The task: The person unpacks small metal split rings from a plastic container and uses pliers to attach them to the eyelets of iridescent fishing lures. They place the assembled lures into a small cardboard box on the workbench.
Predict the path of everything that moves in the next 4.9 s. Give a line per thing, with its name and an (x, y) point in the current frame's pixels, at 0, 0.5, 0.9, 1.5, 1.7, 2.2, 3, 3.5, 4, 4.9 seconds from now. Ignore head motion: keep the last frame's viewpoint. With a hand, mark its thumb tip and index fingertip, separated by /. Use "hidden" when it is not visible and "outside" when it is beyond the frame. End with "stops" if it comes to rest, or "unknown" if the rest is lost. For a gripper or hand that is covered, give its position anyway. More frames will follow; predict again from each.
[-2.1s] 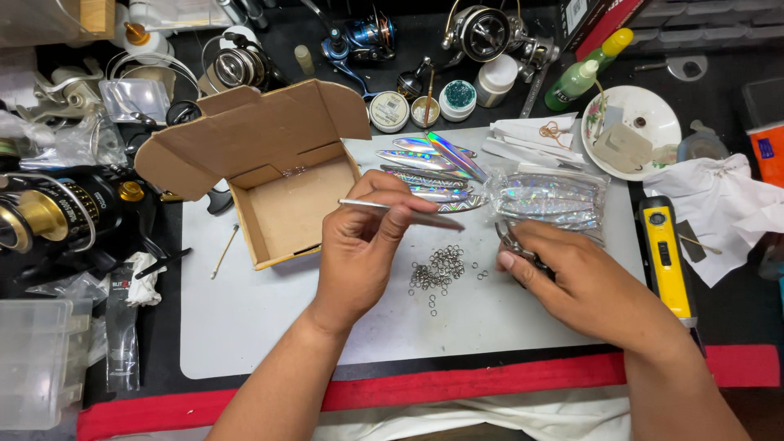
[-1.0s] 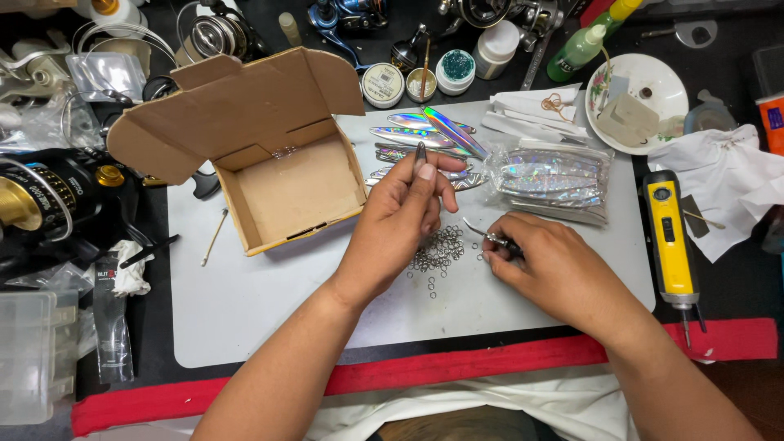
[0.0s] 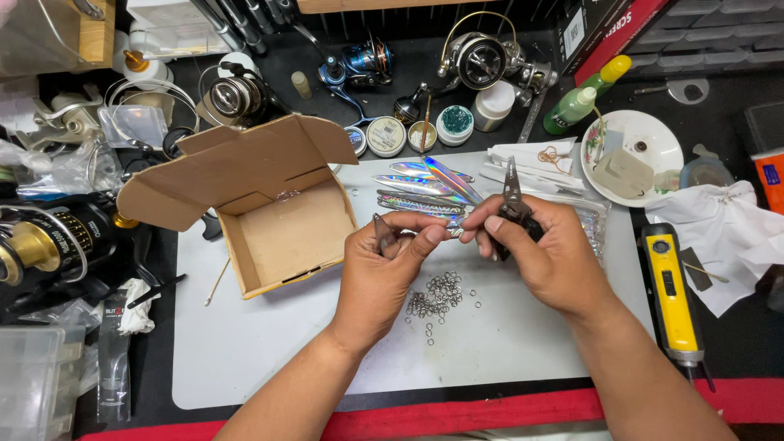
split ring pliers: (514, 208) (485, 245) (472, 262) (469, 265) (469, 265) (471, 261) (484, 249) (482, 247) (477, 245) (469, 248)
iridescent fishing lure: (386, 238) (383, 233) (385, 229) (392, 234) (392, 236) (392, 237) (417, 254) (407, 257) (407, 258) hidden
left hand: (446, 224)/(441, 217) (436, 222)/(436, 216) (440, 223)/(440, 217) (448, 236)/(448, 228) (446, 233)/(448, 223) (444, 236)/(444, 229) (440, 240)/(461, 232) (435, 244)/(457, 228) (432, 242)/(456, 229) (431, 242)/(442, 223)
right hand: (484, 217)/(470, 220) (469, 250)/(466, 268) (456, 270)/(459, 295) (454, 272)/(467, 302) (450, 269)/(466, 300) (454, 265)/(471, 300) (464, 247)/(485, 260) (463, 245)/(486, 257) (457, 245)/(482, 255) (458, 255)/(479, 259)

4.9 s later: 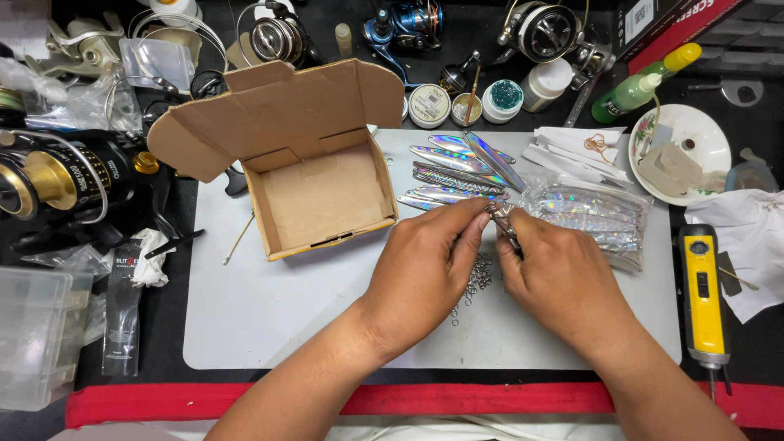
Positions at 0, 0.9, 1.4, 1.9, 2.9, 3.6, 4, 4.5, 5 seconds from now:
split ring pliers: (507, 230) (512, 241) (534, 260) (537, 279) (530, 253) (532, 263) (528, 244) (535, 274) (523, 238)
small metal split ring: (492, 209) (501, 218) (515, 228) (517, 247) (506, 216) (513, 233) (502, 213) (513, 238) (496, 208)
left hand: (484, 217)/(495, 199) (490, 214)/(508, 214) (511, 228)/(509, 260) (513, 243)/(502, 278) (501, 225)/(501, 220) (508, 235)/(502, 265) (499, 213)/(512, 210) (505, 237)/(508, 268) (490, 216)/(496, 208)
right hand: (496, 236)/(515, 242) (513, 250)/(512, 252) (508, 271)/(505, 298) (520, 302)/(497, 333) (512, 253)/(549, 280) (526, 297)/(563, 303) (520, 247)/(532, 276) (536, 314)/(552, 345) (512, 243)/(532, 268)

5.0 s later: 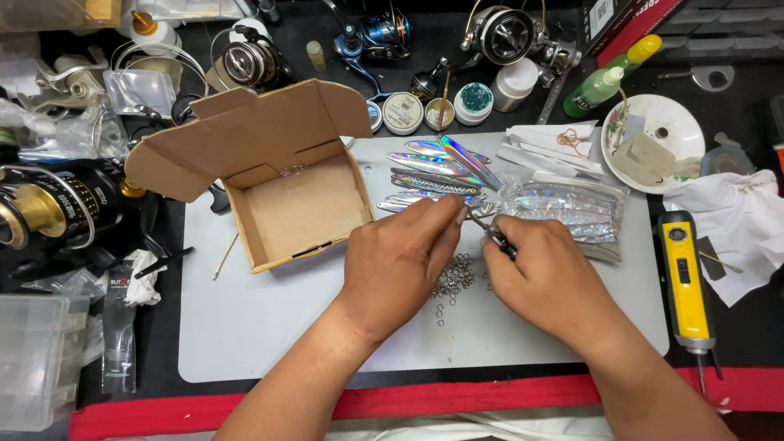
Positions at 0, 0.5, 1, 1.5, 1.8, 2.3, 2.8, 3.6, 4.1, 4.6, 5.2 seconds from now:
split ring pliers: (497, 236) (502, 279) (500, 241) (508, 270) (508, 249) (503, 236) (505, 249) (508, 239) (495, 233) (511, 228) (491, 218)
iridescent fishing lure: hidden hidden (434, 241) hidden hidden hidden hidden hidden hidden (424, 218) (429, 222)
small metal split ring: (467, 209) (484, 245) (475, 213) (488, 242) (485, 218) (473, 211) (477, 225) (473, 215) (463, 206) (452, 196) hidden
left hand: (457, 217)/(463, 209) (477, 242)/(485, 270) (466, 220)/(482, 215) (479, 237)/(502, 249) (472, 221)/(498, 225) (462, 219)/(475, 209) (469, 228)/(485, 225) (464, 223)/(469, 209) (454, 212)/(459, 201) (450, 205)/(470, 197) (404, 184)/(407, 175)
right hand: (487, 241)/(508, 265) (513, 321)/(511, 348) (488, 263)/(516, 283) (504, 309)/(521, 341) (503, 281)/(535, 296) (497, 248)/(515, 276) (497, 264)/(506, 290) (502, 248)/(520, 261) (481, 249)/(479, 232) (498, 240)/(476, 227) (451, 258)/(451, 229)

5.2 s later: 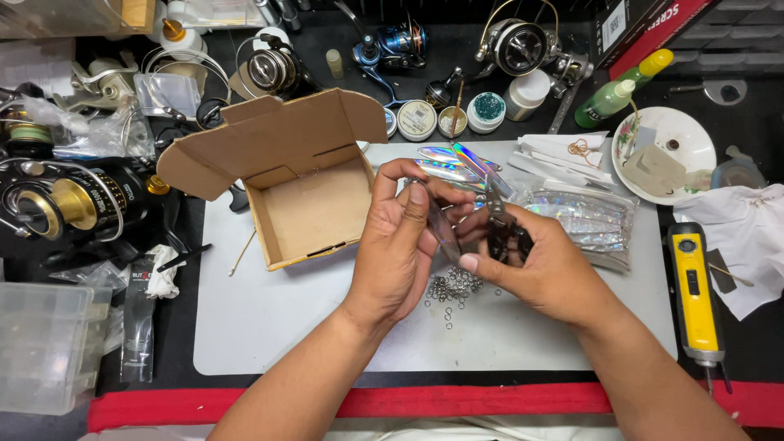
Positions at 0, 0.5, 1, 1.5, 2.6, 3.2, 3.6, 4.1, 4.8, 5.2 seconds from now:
split ring pliers: (501, 224) (585, 179) (587, 194) (562, 219) (539, 218) (538, 195) (543, 188) (540, 189) (520, 238) (500, 249)
iridescent fishing lure: (441, 227) (486, 190) (475, 191) (460, 192) hidden (317, 189) stops
left hand: (419, 189)/(422, 180) (422, 186)/(421, 183) (445, 193)/(439, 177) (444, 191)/(446, 169) (297, 196)/(294, 202) (426, 284)/(420, 274) (444, 268)/(439, 268) (449, 264)/(447, 269) (452, 212)/(448, 205) (463, 220)/(453, 215)
right hand: (462, 262)/(462, 234) (554, 190)/(527, 182) (528, 199)/(526, 189) (506, 218)/(514, 199) (502, 201)/(508, 204) (522, 199)/(506, 203) (526, 193)/(511, 189) (527, 199)/(505, 195) (503, 251)/(489, 261) (485, 264)/(485, 276)

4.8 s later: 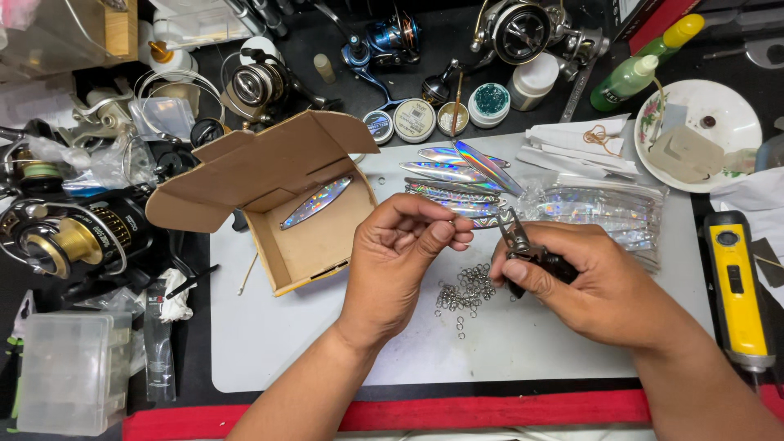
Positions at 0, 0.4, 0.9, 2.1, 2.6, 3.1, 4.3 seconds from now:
split ring pliers: (527, 250) (506, 261) (504, 263) (499, 268) (498, 266) (504, 262) (561, 209)
zigzag-patterned iridescent lure: (452, 194) (452, 194) (452, 194) (452, 194) (452, 194) (452, 194) (488, 203)
small metal split ring: (457, 222) (468, 226) (471, 229) (478, 231) (477, 230) (478, 233) (545, 163)
left hand: (451, 226)/(447, 217) (460, 236)/(451, 230) (467, 238)/(455, 231) (471, 243)/(463, 238) (469, 240)/(461, 236) (470, 243)/(461, 238) (488, 215)/(484, 201)
right hand: (507, 266)/(494, 275) (489, 280)/(491, 289) (488, 281)/(497, 292) (489, 284)/(486, 307) (487, 284)/(489, 309) (486, 275)/(507, 300) (536, 193)/(548, 237)

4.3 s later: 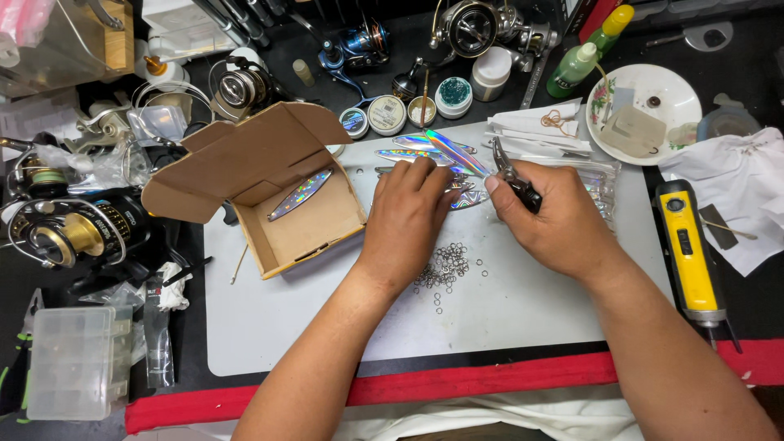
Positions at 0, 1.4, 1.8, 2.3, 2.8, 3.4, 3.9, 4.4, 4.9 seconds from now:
split ring pliers: (513, 180) (505, 190) (489, 215) (484, 212) (484, 214) (476, 212) (474, 214) (479, 224) (470, 241)
zigzag-patterned iridescent lure: (458, 186) (462, 198) (419, 217) (417, 222) (405, 223) hidden hidden hidden (400, 217)
small metal split ring: (496, 140) (482, 154) (464, 187) (454, 193) (450, 196) (444, 198) (444, 203) (451, 208) (450, 214)
left hand: (455, 194)/(450, 182) (457, 188)/(460, 182) (424, 195)/(431, 183) (431, 206)/(439, 185) (414, 210)/(426, 192) (409, 214)/(416, 196) (414, 210)/(420, 201) (421, 209)/(423, 205) (438, 214)/(444, 211)
right hand: (490, 167)/(505, 207) (484, 188)/(504, 218) (467, 211)/(490, 240) (473, 216)/(482, 221) (479, 222)/(490, 219) (477, 221)/(490, 215) (487, 228)/(496, 218) (490, 241)/(482, 225) (449, 247)/(460, 271)

